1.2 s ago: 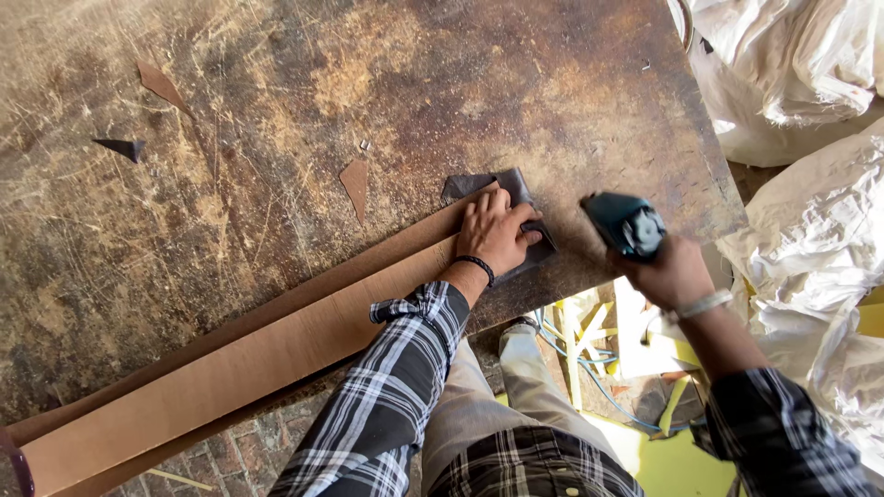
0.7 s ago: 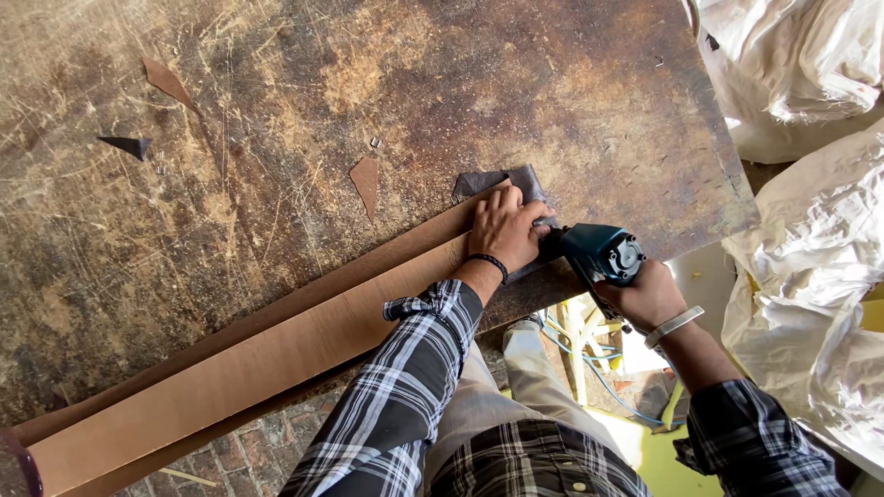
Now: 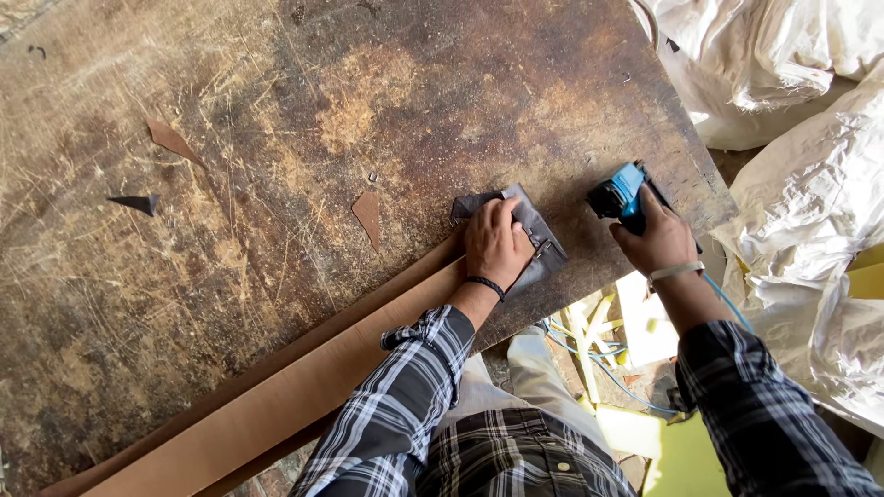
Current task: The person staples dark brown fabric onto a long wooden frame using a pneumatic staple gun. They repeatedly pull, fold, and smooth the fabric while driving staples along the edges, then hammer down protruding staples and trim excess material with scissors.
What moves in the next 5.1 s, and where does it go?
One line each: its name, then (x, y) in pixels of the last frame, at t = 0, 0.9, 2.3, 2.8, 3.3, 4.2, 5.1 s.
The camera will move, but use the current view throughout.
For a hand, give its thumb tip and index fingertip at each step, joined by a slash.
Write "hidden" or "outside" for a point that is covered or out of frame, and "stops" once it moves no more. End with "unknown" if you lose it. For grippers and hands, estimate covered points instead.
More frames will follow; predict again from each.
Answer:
blue pneumatic staple gun: (633, 200) (617, 171) (617, 171) (625, 167) (568, 206) (539, 230) (259, 390)
long wooden frame with dark brown fabric: (269, 398) (385, 321) (364, 327) (371, 333) (374, 335) (243, 368) (282, 314)
left hand: (517, 222)/(513, 196) (515, 179)/(530, 194) (511, 196)/(503, 180) (519, 195)/(512, 174) (522, 194)/(514, 168) (435, 218)/(419, 174) (141, 464)/(112, 472)
right hand: (617, 230)/(646, 189) (525, 216)/(529, 207) (521, 212)/(505, 212) (607, 195)/(638, 157) (570, 228)/(584, 232) (525, 259)/(538, 261) (287, 405)/(302, 376)

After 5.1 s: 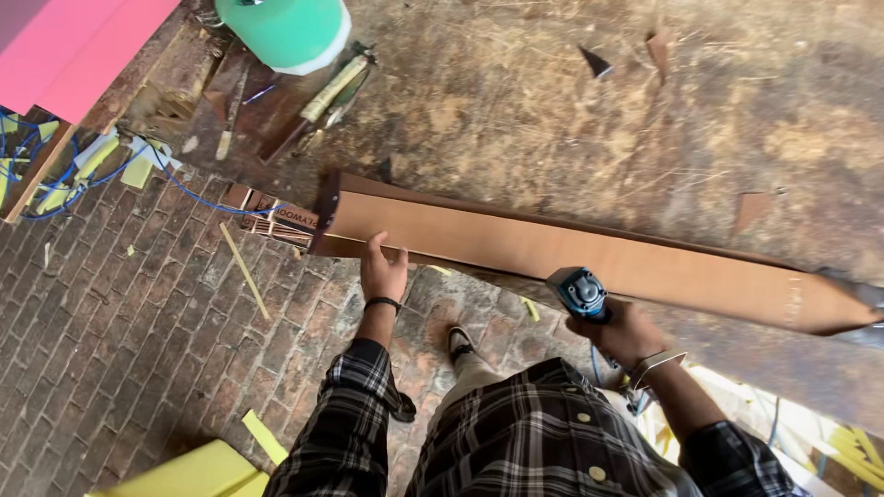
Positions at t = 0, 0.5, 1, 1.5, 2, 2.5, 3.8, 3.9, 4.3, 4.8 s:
blue pneumatic staple gun: (586, 301) (457, 192) (445, 117) (445, 105) (445, 105) (445, 105) (365, 136) (367, 137) stops
long wooden frame with dark brown fabric: (601, 262) (575, 256) (558, 239) (502, 207) (500, 198) (558, 203) (542, 173) stops
left hand: (403, 245)/(383, 229) (341, 201)/(333, 203) (364, 204)/(381, 219) (382, 198)/(395, 207) (373, 204)/(384, 192) (400, 197)/(395, 210) (422, 189)/(417, 201) (424, 193)/(417, 205) (427, 193)/(425, 205) (429, 192)/(427, 204)
right hand: (574, 326)/(588, 317) (475, 226)/(488, 191) (438, 168)/(442, 148) (376, 182)/(377, 179) (370, 192)/(359, 185) (423, 155)/(429, 139) (386, 169)/(389, 178) (388, 166)/(390, 176) stops

